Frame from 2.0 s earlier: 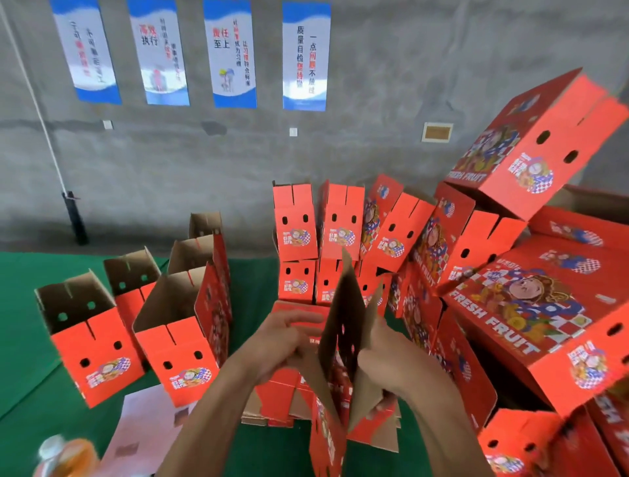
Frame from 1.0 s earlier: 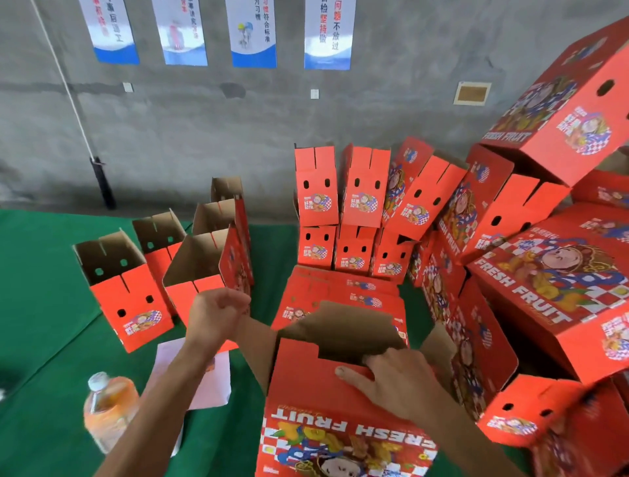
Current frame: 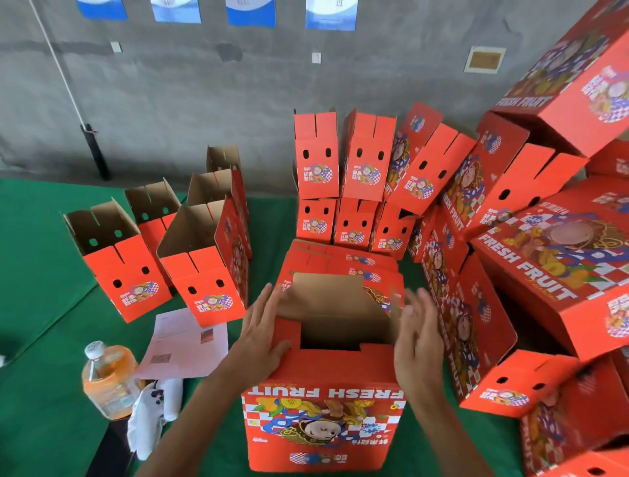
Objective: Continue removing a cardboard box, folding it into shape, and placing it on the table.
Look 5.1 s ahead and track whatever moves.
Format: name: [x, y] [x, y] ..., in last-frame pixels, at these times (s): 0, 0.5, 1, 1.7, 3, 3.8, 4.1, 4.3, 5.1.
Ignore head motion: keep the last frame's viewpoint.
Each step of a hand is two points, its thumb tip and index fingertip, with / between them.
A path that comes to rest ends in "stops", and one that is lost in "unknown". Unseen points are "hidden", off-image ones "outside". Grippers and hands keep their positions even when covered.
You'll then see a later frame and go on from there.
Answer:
red fruit cardboard box: [324, 384] [323, 380] [321, 390] [322, 394] [110, 158] [30, 301] [59, 282] [52, 276] [118, 304]
left hand: [288, 339]/[281, 285] [290, 301]/[275, 299] [317, 341]/[307, 311] [317, 324]/[294, 316] [116, 233]/[51, 185] [38, 343]/[1, 323] [48, 319]/[35, 311] [42, 306]/[14, 296] [291, 279]/[281, 262]
right hand: [406, 307]/[408, 289] [379, 326]/[362, 327] [362, 336]/[355, 327] [397, 365]/[386, 411] [128, 241]/[93, 202] [37, 341]/[5, 322] [69, 337]/[52, 313] [65, 317]/[50, 298] [336, 272]/[343, 257]

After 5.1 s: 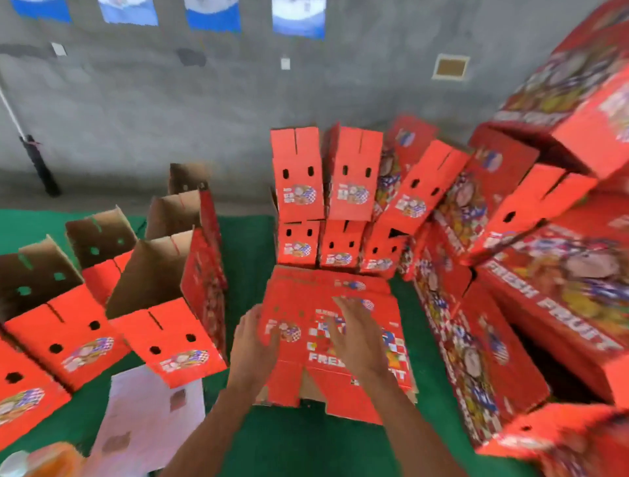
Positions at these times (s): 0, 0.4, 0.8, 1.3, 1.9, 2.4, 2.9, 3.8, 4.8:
red fruit cardboard box: [332, 339] [318, 347] [319, 346] [334, 312] [344, 382] [329, 381] [333, 386] [344, 390] [348, 405]
left hand: [276, 328]/[263, 308] [302, 377]/[256, 346] [299, 411]/[269, 363] [272, 337]/[275, 331] [251, 359]/[270, 350] [270, 330]/[279, 343] [286, 373]/[276, 328] [284, 391]/[296, 331] [335, 408]/[342, 371]
right hand: [331, 318]/[336, 297] [370, 385]/[400, 373] [403, 395]/[407, 382] [448, 362]/[449, 332] [448, 362]/[446, 358] [427, 364]/[423, 368] [430, 330]/[423, 346] [414, 380]/[399, 357] [425, 375]/[415, 363]

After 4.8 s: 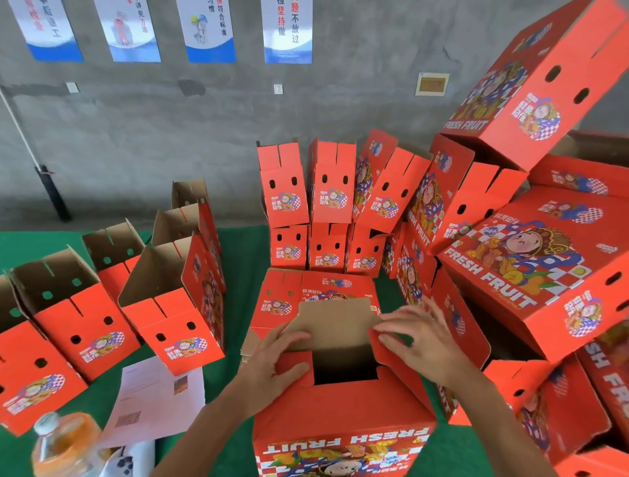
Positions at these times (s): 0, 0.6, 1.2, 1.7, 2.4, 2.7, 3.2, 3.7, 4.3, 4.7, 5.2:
red fruit cardboard box: [342, 398] [339, 418] [335, 410] [329, 405] [252, 233] [123, 231] [31, 226] [58, 236] [91, 231] stops
red fruit cardboard box: [310, 295] [310, 295] [310, 295] [310, 295] [310, 295] [310, 295] [310, 295] [310, 295] [310, 295] [310, 295] [308, 268]
left hand: [306, 363]/[312, 334] [308, 351]/[317, 354] [316, 350]/[299, 334] [310, 342]/[286, 355] [155, 252]/[172, 249] [71, 269]/[25, 230] outside [11, 261]/outside [213, 268]/[212, 255] [283, 347]/[259, 322] [287, 358]/[264, 334]
right hand: [380, 335]/[373, 327] [378, 351]/[363, 344] [397, 314]/[388, 327] [408, 375]/[398, 410] [233, 244]/[236, 220] [98, 290]/[76, 255] outside [42, 262]/[11, 238] [234, 252]/[233, 232] [356, 340]/[361, 321] [374, 350]/[390, 357]

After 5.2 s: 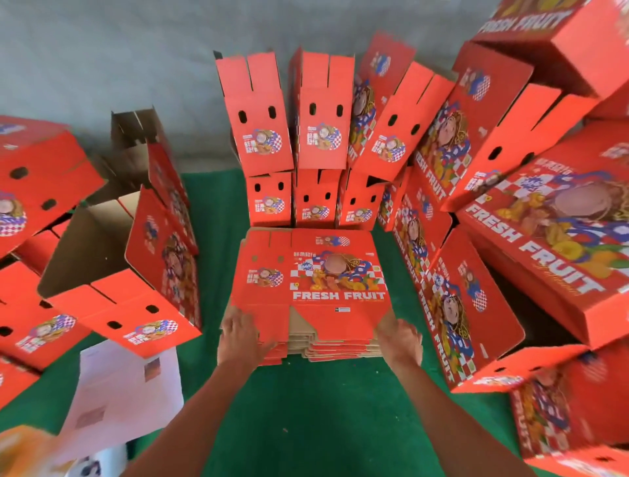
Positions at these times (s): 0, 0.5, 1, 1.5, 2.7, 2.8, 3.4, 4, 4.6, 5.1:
red fruit cardboard box: [313, 293] [328, 269] [322, 309] [328, 379] [319, 382] [326, 383] [324, 394] [324, 387] [320, 381] [191, 173]
left hand: [276, 337]/[247, 309] [250, 300]/[243, 305] [184, 266]/[178, 268] [199, 335]/[211, 300] [255, 362]/[266, 290] [279, 364]/[295, 308] [290, 360]/[280, 318] [292, 334]/[269, 303] [272, 332]/[250, 319] [148, 246]/[132, 204]
right hand: [375, 324]/[392, 329] [417, 291]/[422, 277] [443, 242]/[445, 208] [415, 313]/[405, 280] [394, 312]/[371, 307] [370, 339]/[361, 311] [358, 356]/[355, 322] [411, 304]/[390, 344] [404, 345]/[398, 382] [196, 247]/[165, 190]

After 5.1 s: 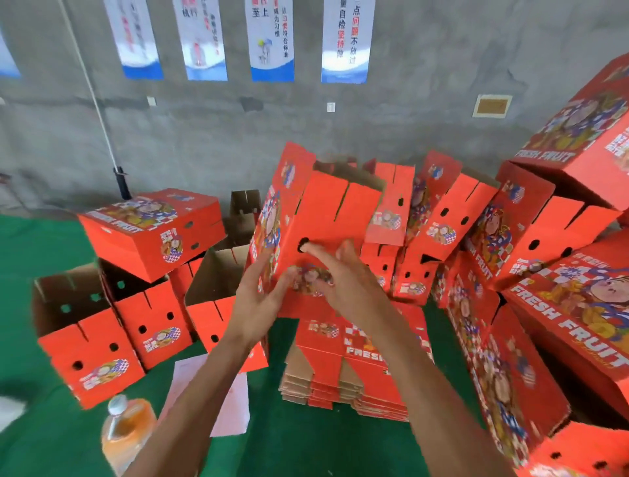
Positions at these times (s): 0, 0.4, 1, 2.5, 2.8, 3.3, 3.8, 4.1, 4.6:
red fruit cardboard box: [313, 234] [199, 211] [207, 228] stops
red fruit cardboard box: [354, 349] [354, 349] [354, 349] [370, 321] [369, 320] [383, 401] [383, 413] [378, 413] [391, 416]
left hand: [292, 269]/[284, 247] [181, 250]/[177, 227] [230, 254]/[205, 221] [315, 297]/[313, 301] [285, 275]/[298, 287] [254, 324]/[264, 310] [298, 376]/[313, 360] [321, 381]/[308, 354] [310, 392]/[343, 335]
right hand: [310, 276]/[303, 241] [214, 262]/[184, 230] [255, 269]/[256, 252] [411, 344]/[435, 314] [425, 318]/[445, 297] [420, 333]/[429, 338] [419, 341]/[444, 351] [425, 341]/[438, 349] [437, 358]/[430, 345]

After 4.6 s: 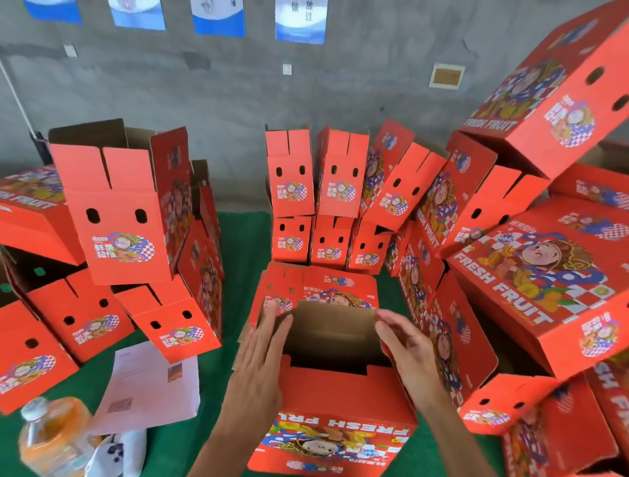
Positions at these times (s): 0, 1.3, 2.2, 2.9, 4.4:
red fruit cardboard box: [332, 391] [331, 394] [334, 397] [324, 388] outside
left hand: [255, 373]/[287, 313] [292, 339]/[284, 305] [303, 332]/[285, 313] [288, 321]/[268, 321] outside
right hand: [381, 328]/[375, 315] [379, 319]/[357, 319] [391, 314]/[376, 336] [386, 355]/[371, 378] outside

